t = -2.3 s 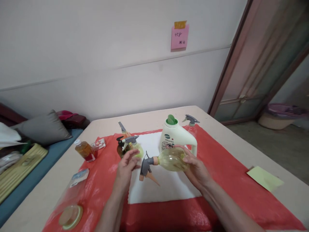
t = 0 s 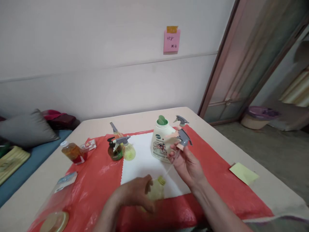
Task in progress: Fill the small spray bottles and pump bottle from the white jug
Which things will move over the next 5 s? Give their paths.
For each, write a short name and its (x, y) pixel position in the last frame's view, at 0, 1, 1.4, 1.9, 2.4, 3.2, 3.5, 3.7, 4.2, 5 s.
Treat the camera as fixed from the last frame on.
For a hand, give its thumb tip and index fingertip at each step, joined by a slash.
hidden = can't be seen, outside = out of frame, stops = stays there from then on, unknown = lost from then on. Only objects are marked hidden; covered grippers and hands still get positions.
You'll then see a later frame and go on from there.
yellow translucent spray bottle: (154, 192) (145, 176) (142, 171) (144, 166) stops
gray spray head with orange trigger: (182, 138) (161, 172) (162, 173) (162, 173) (162, 173) hidden hidden hidden hidden hidden
white jug with green spout: (163, 140) (163, 140) (163, 140) (168, 141) (180, 152) (177, 157) (179, 157) (180, 157) (178, 158) (174, 159)
right hand: (185, 145)/(177, 144) (168, 171)/(169, 172) (167, 149)/(170, 144) (167, 145)/(169, 137) (177, 156)/(180, 142) (176, 160)/(175, 142) (176, 160)/(173, 142) (176, 160)/(172, 143) (176, 161)/(172, 143) (175, 161)/(169, 144)

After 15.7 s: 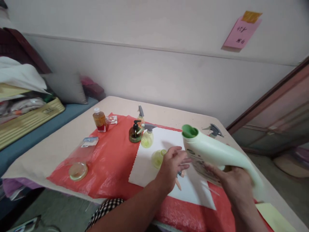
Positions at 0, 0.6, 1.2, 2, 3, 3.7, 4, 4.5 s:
yellow translucent spray bottle: (159, 159) (159, 159) (161, 158) (168, 166) (180, 164) (184, 168) stops
gray spray head with orange trigger: (179, 175) (179, 175) (182, 177) (281, 177) (259, 166) (247, 168) (234, 164) (241, 167)
left hand: (186, 151)/(181, 149) (163, 151)/(157, 143) (165, 169)/(159, 147) (169, 178)/(166, 161) (179, 177)/(176, 156) (187, 182)/(182, 158) (185, 179)/(182, 159) (184, 175)/(183, 156)

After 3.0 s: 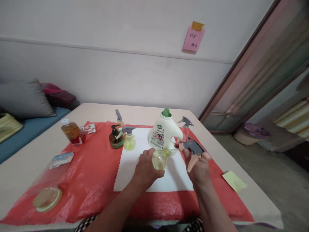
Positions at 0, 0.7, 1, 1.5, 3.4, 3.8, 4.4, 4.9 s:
yellow translucent spray bottle: (160, 159) (164, 162) (163, 161) (164, 160) (176, 167) (179, 163) (180, 163) (182, 163)
gray spray head with orange trigger: (194, 148) (186, 151) (180, 150) (185, 151) (217, 145) (239, 143) (257, 140) (259, 142)
left hand: (160, 172)/(156, 153) (167, 175)/(161, 154) (165, 172)/(160, 154) (164, 169)/(161, 151) (168, 156)/(180, 168) (182, 171)/(167, 155) (183, 172)/(165, 156) (183, 169)/(163, 151)
right hand: (182, 149)/(180, 143) (172, 153)/(170, 149) (169, 153)/(168, 148) (168, 150)/(168, 148) (186, 146)/(183, 146) (195, 144)/(187, 146) (201, 146)/(193, 144) (201, 146)/(194, 147)

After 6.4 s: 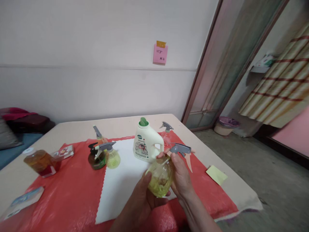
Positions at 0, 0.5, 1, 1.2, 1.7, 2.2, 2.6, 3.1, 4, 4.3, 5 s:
yellow translucent spray bottle: (160, 177) (155, 171) (161, 171) (157, 173) (183, 140) (178, 139) (174, 138) stops
gray spray head with orange trigger: (181, 150) (177, 148) (172, 147) (167, 147) (192, 128) (184, 127) (179, 127) stops
yellow translucent spray bottle: (113, 159) (113, 159) (113, 159) (113, 159) (113, 159) (113, 159) (113, 159) (112, 157) (146, 173) (152, 197) (162, 203)
gray spray head with pale green trigger: (106, 147) (106, 147) (106, 147) (106, 147) (106, 147) (106, 147) (106, 147) (106, 147) (152, 151) (156, 153) (172, 143)
left hand: (152, 170)/(159, 168) (159, 176)/(145, 162) (158, 177)/(147, 160) (154, 172)/(151, 162) (155, 170)/(150, 169) (158, 181)/(155, 177) (147, 171)/(145, 169) (116, 157)/(106, 152) (153, 181)/(143, 164) (154, 187)/(158, 185) (158, 205)/(167, 199)
right hand: (173, 151)/(165, 153) (170, 150)/(163, 150) (159, 166)/(164, 150) (155, 178)/(156, 160) (181, 140)/(186, 136) unknown

